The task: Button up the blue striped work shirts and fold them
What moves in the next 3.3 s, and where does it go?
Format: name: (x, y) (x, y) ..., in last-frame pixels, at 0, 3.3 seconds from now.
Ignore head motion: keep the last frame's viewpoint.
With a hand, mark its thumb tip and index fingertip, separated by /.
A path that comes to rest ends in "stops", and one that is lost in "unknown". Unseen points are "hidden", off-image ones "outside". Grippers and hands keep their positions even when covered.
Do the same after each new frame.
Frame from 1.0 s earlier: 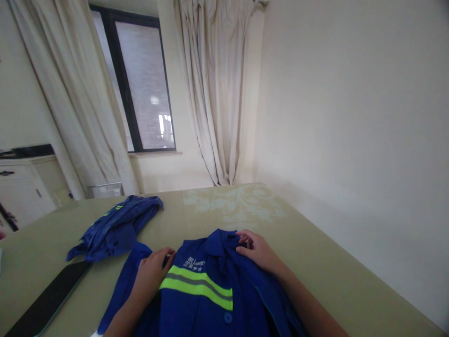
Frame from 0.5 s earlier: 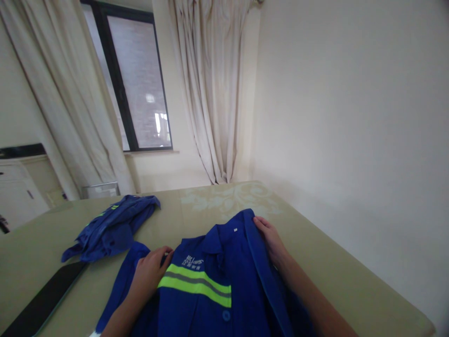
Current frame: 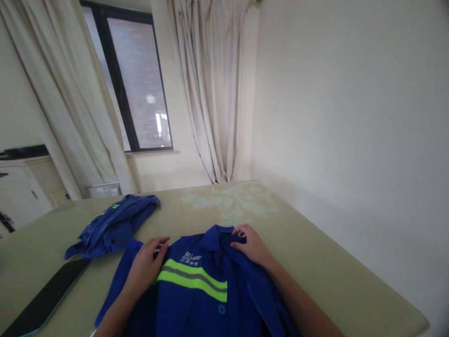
blue work shirt with reflective stripes: (210, 292) (241, 259)
left hand: (168, 244)/(170, 241) (209, 241)/(205, 226)
right hand: (233, 245)/(232, 237) (281, 235)/(265, 226)

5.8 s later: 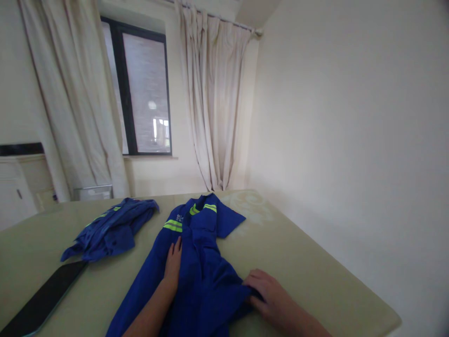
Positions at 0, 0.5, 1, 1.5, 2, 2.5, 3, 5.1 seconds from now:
blue work shirt with reflective stripes: (196, 271) (197, 262) (197, 256) (204, 260) (210, 251) (225, 256) (222, 257) (221, 256)
left hand: (184, 257)/(192, 245) (186, 249)/(192, 237) (186, 245)/(192, 236) (191, 245)/(192, 236) (164, 251)/(169, 246) (192, 246)/(194, 244) (195, 248)/(196, 246) (191, 247)/(185, 238)

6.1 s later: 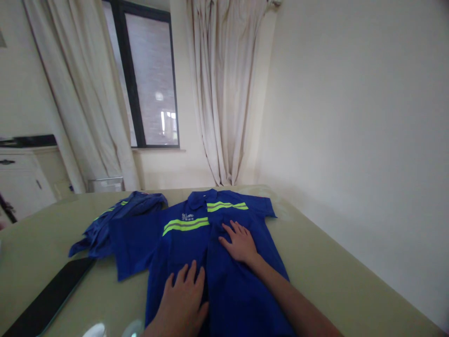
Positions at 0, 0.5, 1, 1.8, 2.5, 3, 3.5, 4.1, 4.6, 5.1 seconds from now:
blue work shirt with reflective stripes: (212, 257) (216, 250) (219, 243) (221, 246) (223, 255) (224, 246) stops
left hand: (201, 303)/(204, 268) (199, 253)/(202, 234) (193, 237)/(197, 230) (241, 323)/(241, 271) (191, 244)/(193, 251) (218, 265)/(221, 265) (222, 266)/(222, 271) (225, 271)/(224, 274) (226, 271)/(225, 261) (224, 269)/(224, 270)
right hand: (220, 238)/(222, 225) (227, 218)/(225, 215) (234, 258)/(225, 255) (257, 228)/(255, 229) (270, 225)/(268, 227) (232, 255)/(236, 265) (232, 266)/(226, 269) (233, 270)/(229, 276) (233, 270)/(226, 272) (224, 276)/(228, 275)

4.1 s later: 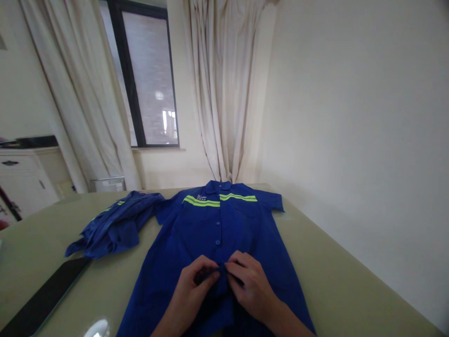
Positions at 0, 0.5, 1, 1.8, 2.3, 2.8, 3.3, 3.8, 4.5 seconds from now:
left hand: (220, 272)/(218, 276) (220, 272)/(221, 262) (219, 270)/(219, 271) (218, 276)/(221, 274) (219, 277)/(217, 273) (217, 274)/(218, 276) (211, 276)/(219, 280) (217, 282)/(225, 271) (130, 330)/(146, 311)
right hand: (228, 271)/(223, 278) (228, 271)/(221, 273) (218, 277)/(223, 276) (223, 271)/(217, 269) (225, 278)/(215, 273) (223, 278)/(224, 283) (224, 273)/(226, 278) (223, 277)/(226, 282) (313, 322)/(302, 307)

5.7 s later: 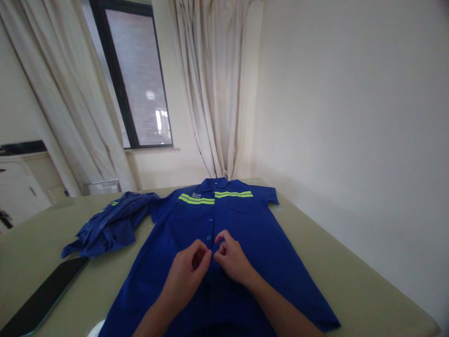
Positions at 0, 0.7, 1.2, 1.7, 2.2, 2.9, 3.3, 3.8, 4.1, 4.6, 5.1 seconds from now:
left hand: (210, 260)/(208, 270) (202, 276)/(203, 279) (204, 274)/(205, 278) (204, 274)/(205, 277) (206, 263)/(209, 258) (202, 264)/(212, 259) (205, 260)/(209, 257) (203, 262)/(208, 264) (201, 255)/(204, 257) (216, 297)/(209, 296) (210, 332)/outside
right hand: (218, 256)/(214, 244) (216, 275)/(212, 266) (215, 277)/(211, 268) (216, 281)/(217, 280) (213, 254)/(217, 251) (208, 268)/(213, 263) (217, 262)/(208, 256) (209, 260)/(207, 260) (212, 248)/(209, 253) (210, 256)/(206, 261) (210, 256)/(210, 264)

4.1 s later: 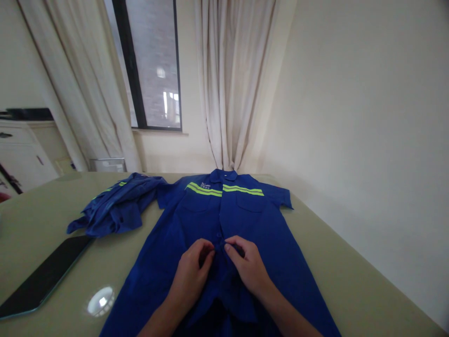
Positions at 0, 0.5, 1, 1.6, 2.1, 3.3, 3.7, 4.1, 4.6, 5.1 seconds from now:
blue work shirt with reflective stripes: (221, 240) (221, 240) (222, 243) (223, 244) (221, 251) (221, 257) (225, 259) (229, 248) (232, 245) (230, 239)
left hand: (213, 250)/(215, 252) (230, 298)/(221, 294) (224, 335)/outside outside outside unknown
right hand: (225, 244)/(221, 248) (222, 252)/(217, 255) (222, 251)/(220, 259) (225, 252)/(220, 238) (221, 264)/(216, 251) (295, 279)/(292, 260) (286, 256)/(281, 246) (226, 244)/(232, 235) (240, 233)/(242, 230) (235, 235)/(235, 235)

